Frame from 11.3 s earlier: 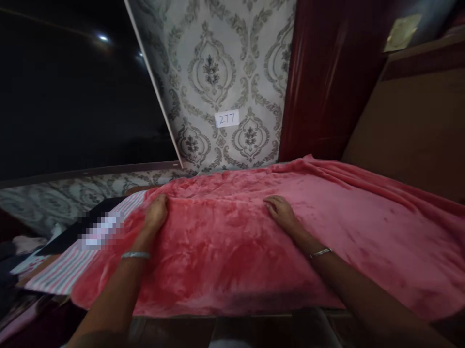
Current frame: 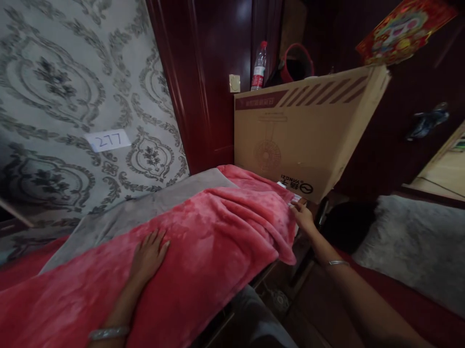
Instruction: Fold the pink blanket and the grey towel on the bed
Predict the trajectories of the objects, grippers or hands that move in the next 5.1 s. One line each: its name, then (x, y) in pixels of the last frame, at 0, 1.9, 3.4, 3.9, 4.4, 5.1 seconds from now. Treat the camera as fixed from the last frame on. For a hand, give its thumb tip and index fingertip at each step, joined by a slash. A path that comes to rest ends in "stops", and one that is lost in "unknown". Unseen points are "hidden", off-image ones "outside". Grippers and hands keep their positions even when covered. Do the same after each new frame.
pink fleece blanket: (185, 261) hidden (169, 267) (154, 276) (161, 270) (163, 265)
left hand: (165, 243)/(164, 231) (165, 243)/(165, 233) (195, 240)/(192, 229) (184, 248)/(186, 245) (194, 250)/(194, 250) (181, 273)/(177, 274)

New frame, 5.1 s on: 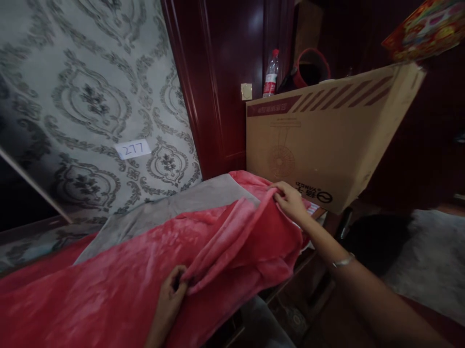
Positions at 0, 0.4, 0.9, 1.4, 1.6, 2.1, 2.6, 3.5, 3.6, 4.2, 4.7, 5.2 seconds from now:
pink fleece blanket: (174, 266) (162, 275) (159, 281) (158, 280) (161, 280) (155, 285) (166, 289) (165, 298) (166, 299) (170, 295) (183, 270) (190, 265)
left hand: (190, 275)/(187, 276) (169, 306)/(167, 302) (170, 317)/(172, 320) (169, 321)/(171, 321) (169, 321)/(171, 322) (183, 291)/(183, 292) (137, 239)/(137, 232) (145, 232)/(143, 240) (144, 229)/(142, 238) (149, 219)/(146, 225) (153, 215)/(152, 218) (175, 208)/(171, 196)
right hand: (274, 195)/(266, 193) (241, 207)/(235, 207) (238, 208)/(235, 208) (236, 213)/(236, 213) (237, 213)/(237, 214) (254, 199)/(252, 201) (282, 191)/(279, 192) (290, 202)/(285, 202) (290, 204)/(287, 206) (291, 207)/(289, 201) (301, 208)/(297, 198) (301, 213)/(297, 209)

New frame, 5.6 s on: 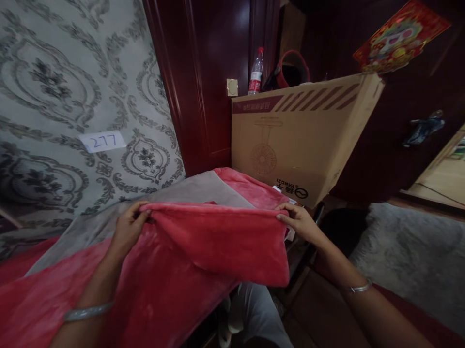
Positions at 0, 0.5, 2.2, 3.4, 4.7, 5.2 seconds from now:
pink fleece blanket: (167, 266) (171, 263) (192, 265) (162, 248) (148, 260) (150, 260)
left hand: (153, 210)/(152, 207) (149, 204)/(147, 200) (172, 240)/(172, 218) (88, 202)/(77, 197) (167, 304)/(173, 280) (154, 306)/(167, 292)
right hand: (275, 215)/(276, 214) (276, 214)/(283, 213) (320, 97)/(322, 101) (234, 160)/(236, 163) (255, 212)/(254, 206) (267, 212)/(273, 213)

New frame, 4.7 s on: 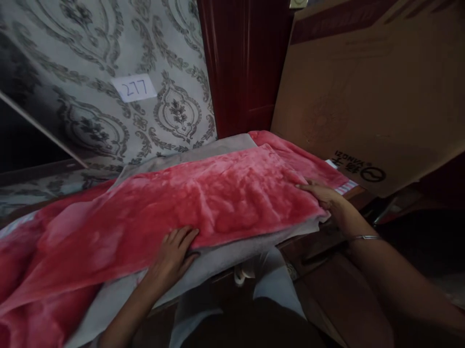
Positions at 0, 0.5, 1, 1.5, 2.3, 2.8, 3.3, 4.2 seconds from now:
pink fleece blanket: (178, 213) (179, 213) (183, 198) (183, 200) (178, 198) (173, 204) (173, 202) (184, 210)
left hand: (194, 250)/(199, 233) (183, 250)/(194, 241) unknown
right hand: (294, 186)/(292, 178) (310, 188)/(317, 191) (309, 124)/(314, 130) (301, 174)/(307, 178) (312, 195)/(317, 195) (309, 194)/(318, 197) unknown

